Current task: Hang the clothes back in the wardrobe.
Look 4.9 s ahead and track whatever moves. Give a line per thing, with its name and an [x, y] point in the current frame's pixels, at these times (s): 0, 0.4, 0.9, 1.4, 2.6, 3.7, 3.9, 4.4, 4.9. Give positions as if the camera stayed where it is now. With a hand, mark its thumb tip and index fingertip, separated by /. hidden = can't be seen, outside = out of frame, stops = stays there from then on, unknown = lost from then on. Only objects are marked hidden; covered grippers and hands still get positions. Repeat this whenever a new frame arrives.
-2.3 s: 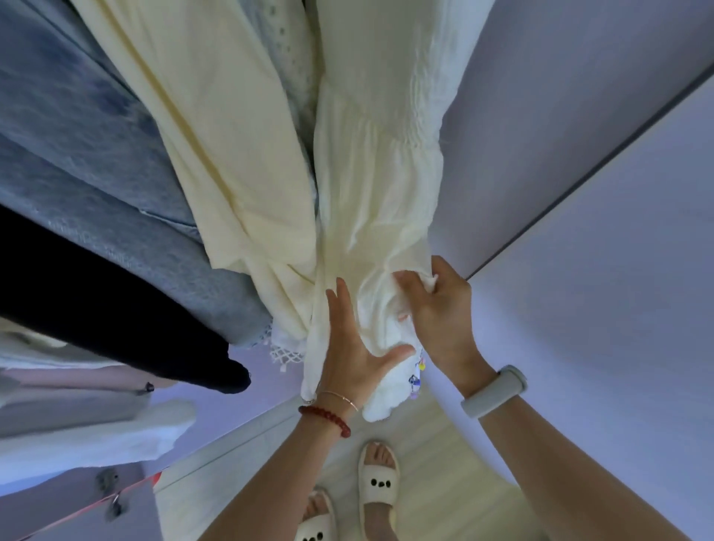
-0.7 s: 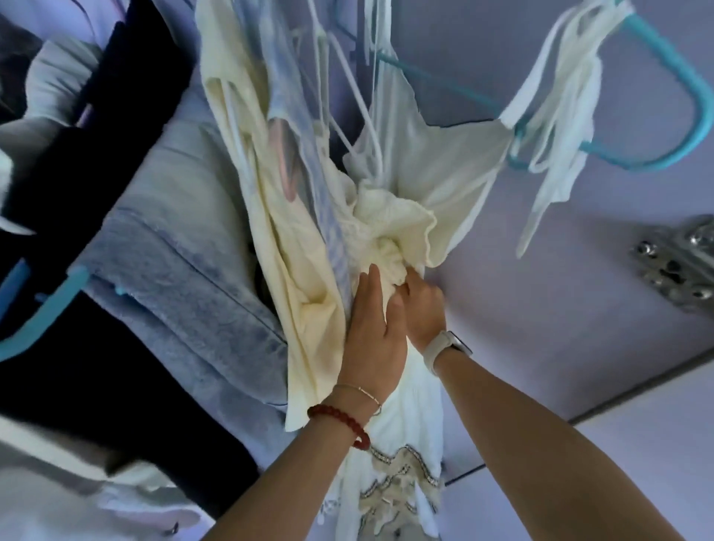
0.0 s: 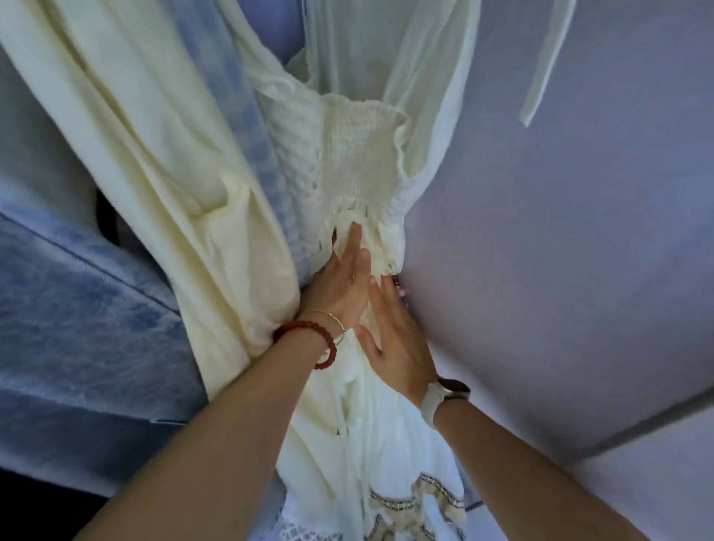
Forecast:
white sundress on teal hanger: [374, 223] [360, 230] [392, 248] hidden hidden hidden hidden hidden hidden
pale yellow garment on hanger: [190, 212] [190, 212] [190, 212] [190, 212] [183, 299] [270, 142] [266, 132] outside hidden
blue checked garment on hanger: [240, 123] [240, 123] [240, 123] [240, 123] outside outside outside outside outside
left hand: [362, 247]/[353, 220] [342, 284]/[337, 250] [376, 424]/[374, 360] unknown
right hand: [358, 318]/[372, 271] [364, 316]/[370, 279] [433, 427]/[441, 369] unknown

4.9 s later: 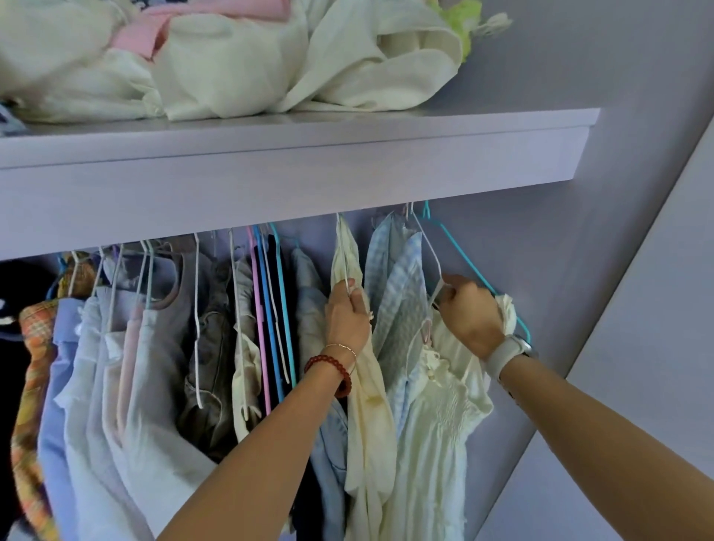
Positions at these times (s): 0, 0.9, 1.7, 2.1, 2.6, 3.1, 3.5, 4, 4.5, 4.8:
pale yellow garment on hanger: [370, 413] [376, 416] [395, 340] stops
blue checked garment on hanger: [399, 307] [414, 292] [405, 262] stops
blue jeans on hanger: [318, 368] [318, 368] [314, 423] [328, 424] [329, 422] [300, 464] [300, 464] [300, 464] [331, 427] [341, 413]
black trousers on hanger: [277, 335] [277, 335] [277, 335] [277, 335] [277, 335] [310, 431] [319, 429] [314, 426] [318, 432] [320, 424]
beige garment on hanger: [245, 363] [245, 363] [245, 363] [245, 363] [245, 363] [286, 425] [292, 429] [288, 425] [296, 432] [295, 427]
olive garment on white hanger: [212, 374] [212, 374] [223, 375] [237, 395] [252, 409] [250, 401] [260, 404] [254, 407] [259, 401] [261, 402]
left hand: [354, 290]/[355, 282] [377, 280]/[372, 270] [235, 331]/[212, 305] [221, 337]/[222, 326] [249, 324]/[248, 315] [258, 305]/[242, 300] [268, 311]/[255, 303] [255, 311]/[257, 301] [279, 308]/[289, 297] [279, 308]/[272, 284]
right hand: [450, 287]/[444, 284] [451, 295]/[446, 269] [280, 326]/[274, 332] [334, 316]/[329, 312] [350, 304]/[338, 305] [293, 303]/[295, 313] [322, 307]/[320, 282] [297, 312]/[290, 277] [327, 287]/[330, 256] [320, 307]/[314, 286]

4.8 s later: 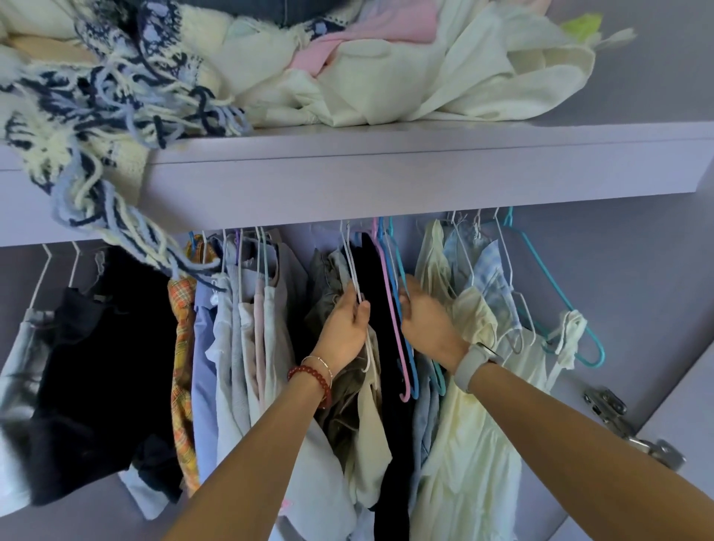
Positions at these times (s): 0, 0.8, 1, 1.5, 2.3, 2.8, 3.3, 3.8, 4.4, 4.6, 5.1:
blue jeans on hanger: [425, 402] [429, 363] stops
black trousers on hanger: [394, 413] [380, 325] stops
beige garment on hanger: [368, 413] [333, 408] stops
olive garment on white hanger: [338, 385] [322, 345] stops
bunch of shirts on hangers: [240, 368] [242, 408] [230, 420] [213, 431] [224, 419] [211, 421] [219, 422] [216, 418] [218, 410] [218, 407] [194, 413]
left hand: [367, 300]/[359, 277] [212, 336]/[181, 315] [197, 325]/[192, 319] [187, 334]/[196, 333] [195, 327]/[193, 318] [220, 321]/[211, 312] [217, 322]/[208, 315] [204, 324]/[174, 296] [214, 328]/[182, 288] [224, 338]/[206, 291] [209, 333]/[182, 292]
right hand: [403, 302]/[397, 282] [270, 318]/[276, 307] [246, 321]/[258, 317] [276, 326]/[260, 331] [242, 299]/[254, 297] [237, 298]/[254, 300] [246, 303]/[265, 290] [240, 304]/[255, 292] [251, 300]/[264, 271] [235, 304]/[243, 272] [217, 306]/[237, 278]

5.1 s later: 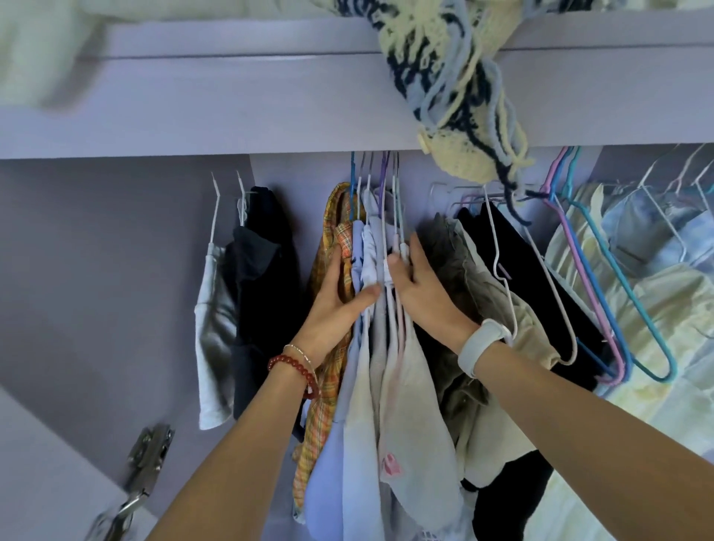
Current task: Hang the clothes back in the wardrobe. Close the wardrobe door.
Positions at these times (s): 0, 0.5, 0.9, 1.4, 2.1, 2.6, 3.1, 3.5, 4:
bunch of shirts on hangers: [370, 363] [367, 376] [364, 369] [376, 367] [400, 415] [399, 452] stops
grey and black skirts on hangers: [243, 318] [247, 324] [262, 321] [277, 316] [284, 320] stops
left hand: [383, 283]/[345, 240] [253, 282]/[200, 248] [232, 294]/[227, 267] [238, 302]/[234, 257] [466, 376]/[440, 320] unknown
right hand: [385, 257]/[396, 230] [320, 255]/[303, 235] [318, 296]/[328, 267] [333, 283]/[352, 231] [582, 415]/[562, 367] unknown

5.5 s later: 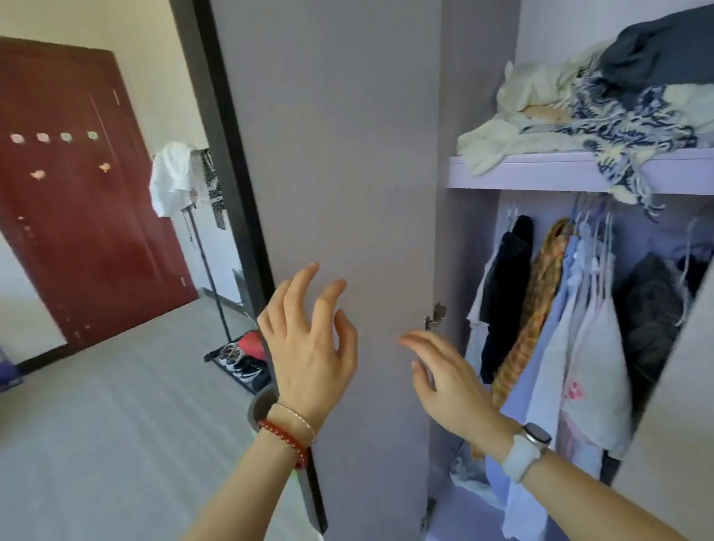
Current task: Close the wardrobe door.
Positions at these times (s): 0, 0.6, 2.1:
wardrobe door with black edge handle: [335, 234] [370, 282] [549, 177]
left hand: [336, 309]/[338, 279] [335, 346]/[322, 293] [646, 304]/[682, 244]
right hand: [415, 357]/[399, 338] [425, 380]/[410, 343] [692, 324]/outside

